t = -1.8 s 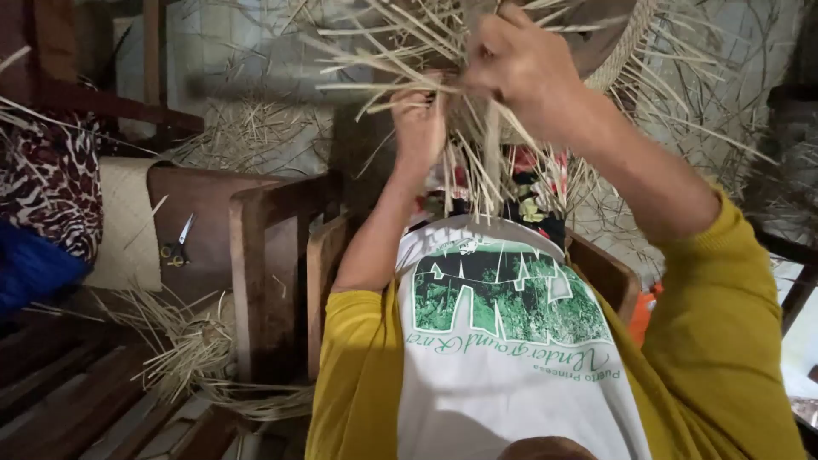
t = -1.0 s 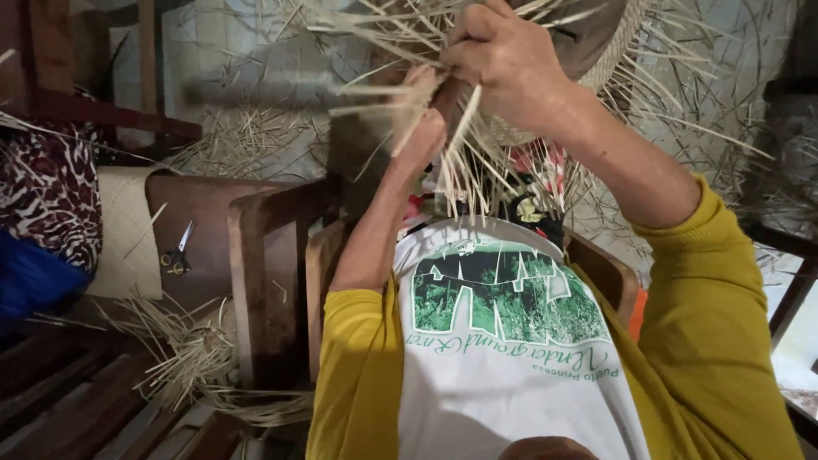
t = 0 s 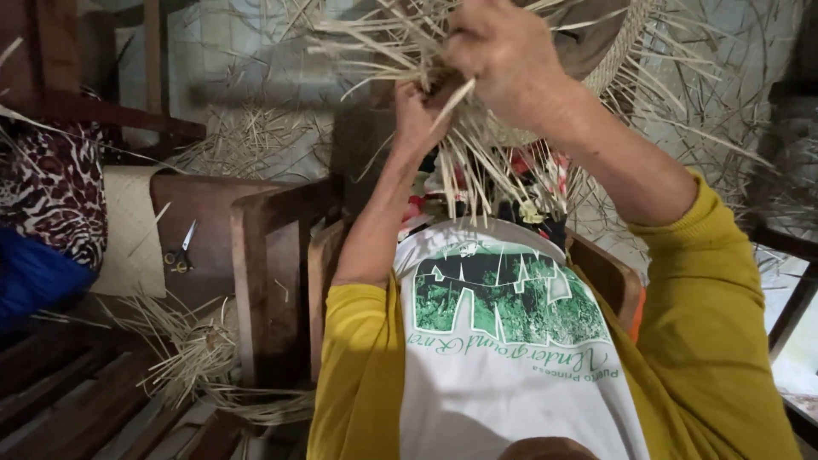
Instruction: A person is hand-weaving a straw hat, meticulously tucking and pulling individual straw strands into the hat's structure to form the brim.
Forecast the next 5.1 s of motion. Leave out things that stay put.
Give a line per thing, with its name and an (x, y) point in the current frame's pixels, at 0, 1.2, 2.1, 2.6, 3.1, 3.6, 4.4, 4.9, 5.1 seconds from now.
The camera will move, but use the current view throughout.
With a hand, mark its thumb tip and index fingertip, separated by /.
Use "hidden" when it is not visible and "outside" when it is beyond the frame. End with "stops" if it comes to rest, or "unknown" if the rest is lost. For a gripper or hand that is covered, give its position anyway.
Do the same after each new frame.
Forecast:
left hand: (463, 77)/(464, 91) (466, 73)/(471, 99) (429, 54)/(446, 44) (417, 64)/(446, 64) (458, 70)/(454, 63) (471, 69)/(465, 57) (450, 73)/(441, 57) (437, 67)/(431, 72) (474, 57)/(468, 58)
right hand: (431, 53)/(459, 59) (502, 56)/(505, 82) (477, 44)/(476, 60) (489, 76)/(488, 69) (497, 47)/(497, 61) (496, 14)/(468, 20) (490, 47)/(497, 62) (474, 44)/(488, 61) (507, 90)/(510, 109)

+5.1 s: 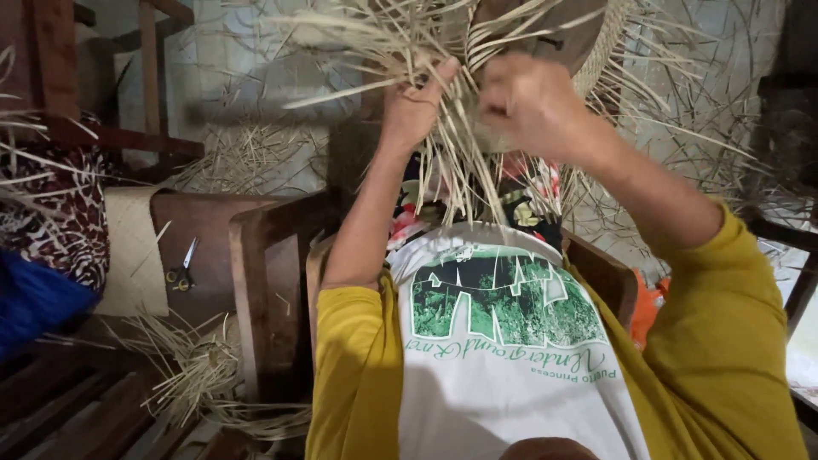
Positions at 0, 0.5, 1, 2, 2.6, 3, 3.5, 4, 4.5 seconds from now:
left hand: (457, 66)/(453, 67) (463, 67)/(450, 81) (461, 72)/(442, 62) (459, 68)/(430, 88) (449, 71)/(446, 68) (460, 57)/(424, 79) (443, 85)/(367, 80) (432, 99)/(429, 98) (421, 119)/(412, 134)
right hand: (490, 97)/(494, 115) (477, 147)/(450, 166) (500, 42)/(496, 53) (474, 40)/(473, 51) (461, 67)/(459, 61) (425, 134)/(418, 153) (384, 167)/(396, 180) (393, 188)/(385, 175) (484, 119)/(489, 107)

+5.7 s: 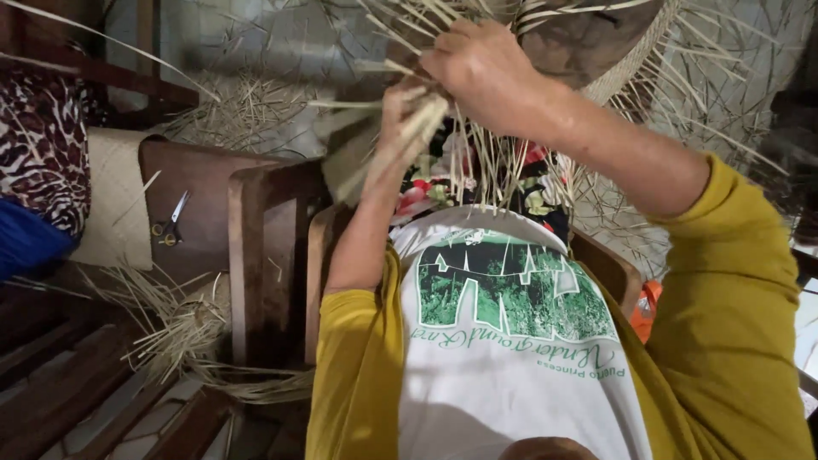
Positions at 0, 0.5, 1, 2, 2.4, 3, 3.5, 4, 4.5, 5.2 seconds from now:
left hand: (449, 99)/(448, 88) (450, 93)/(448, 89) (439, 103)/(444, 105) (452, 76)/(442, 95) (461, 87)/(455, 85) (457, 79)/(454, 91) (454, 79)/(450, 96) (458, 83)/(456, 73) (453, 73)/(430, 105) (453, 75)/(462, 80)
right hand: (443, 66)/(441, 80) (429, 89)/(444, 87) (464, 81)/(459, 101) (473, 75)/(448, 84) (466, 74)/(458, 79) (469, 82)/(459, 78) (451, 69)/(449, 77) (472, 47)/(470, 66) (463, 85)/(462, 75) (456, 85)/(466, 74)

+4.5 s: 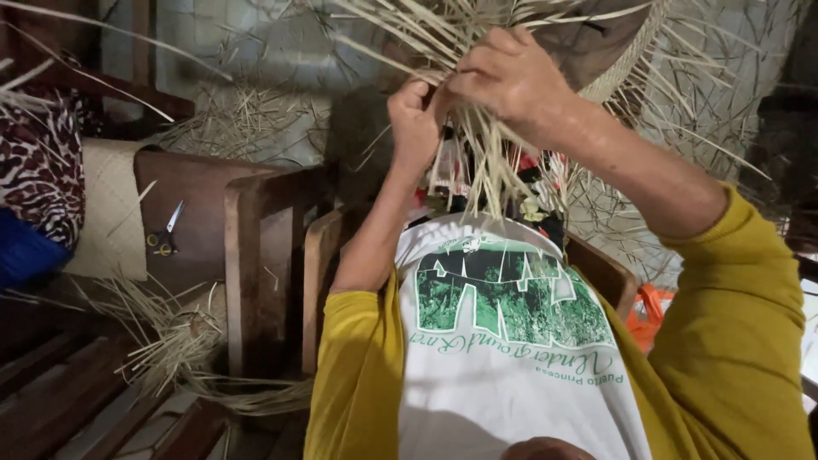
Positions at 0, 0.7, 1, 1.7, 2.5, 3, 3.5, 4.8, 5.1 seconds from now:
left hand: (448, 82)/(425, 114) (448, 84)/(457, 89) (406, 89)/(442, 75) (454, 81)/(458, 83) (453, 73)/(425, 109) (462, 74)/(437, 108) (465, 79)/(465, 80) (466, 70)/(464, 57) (466, 75)/(464, 70)
right hand: (458, 94)/(457, 84) (451, 95)/(461, 84) (446, 55)/(447, 70) (459, 75)/(450, 78) (480, 58)/(473, 63) (473, 69)/(459, 76) (464, 56)/(473, 59) (460, 43)/(471, 45) (475, 37)/(471, 42)

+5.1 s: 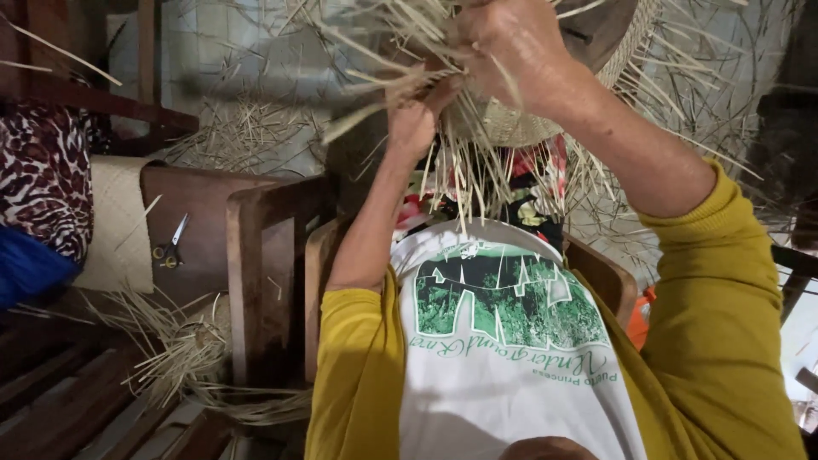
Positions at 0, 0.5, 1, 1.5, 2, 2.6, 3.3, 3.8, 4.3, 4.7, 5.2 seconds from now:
left hand: (457, 83)/(454, 79) (454, 75)/(444, 77) (456, 70)/(450, 92) (458, 73)/(451, 93) (457, 70)/(460, 59) (451, 70)/(454, 65) (466, 74)/(467, 73) (454, 75)/(460, 63) (464, 71)/(456, 91) (476, 72)/(476, 68) (469, 75)/(472, 69)
right hand: (462, 47)/(459, 52) (468, 105)/(469, 91) (460, 71)/(472, 76) (453, 62)/(459, 43) (473, 90)/(482, 95) (439, 45)/(452, 48) (434, 53)/(455, 62) (456, 80)/(471, 78) (475, 63)/(483, 63) (460, 40)/(482, 61) (458, 61)/(468, 57)

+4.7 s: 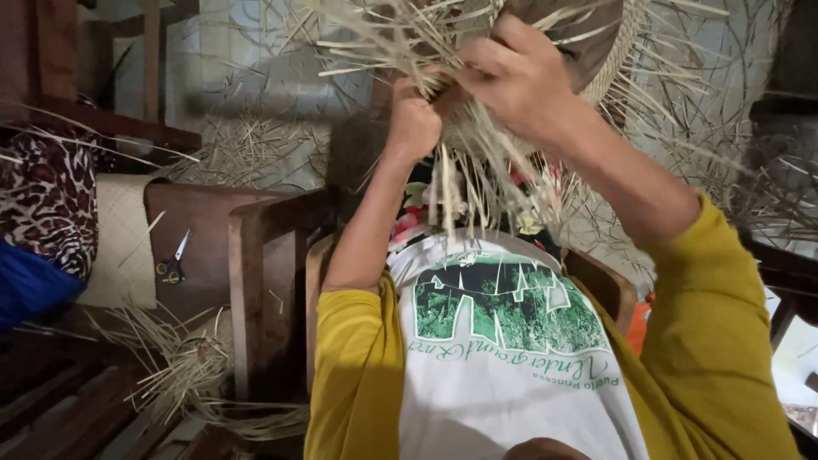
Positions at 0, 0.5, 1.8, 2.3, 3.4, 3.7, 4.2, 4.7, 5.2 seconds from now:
left hand: (469, 84)/(470, 81) (463, 87)/(466, 81) (470, 76)/(445, 88) (468, 81)/(438, 103) (471, 73)/(460, 86) (475, 85)/(476, 82) (465, 83)/(447, 108) (472, 68)/(435, 74) (462, 79)/(454, 82)
right hand: (453, 54)/(474, 74) (451, 74)/(461, 71) (480, 92)/(487, 86) (472, 85)/(480, 81) (479, 70)/(487, 85) (455, 37)/(471, 46) (467, 58)/(466, 40) (472, 84)/(483, 89) (460, 38)/(469, 43)

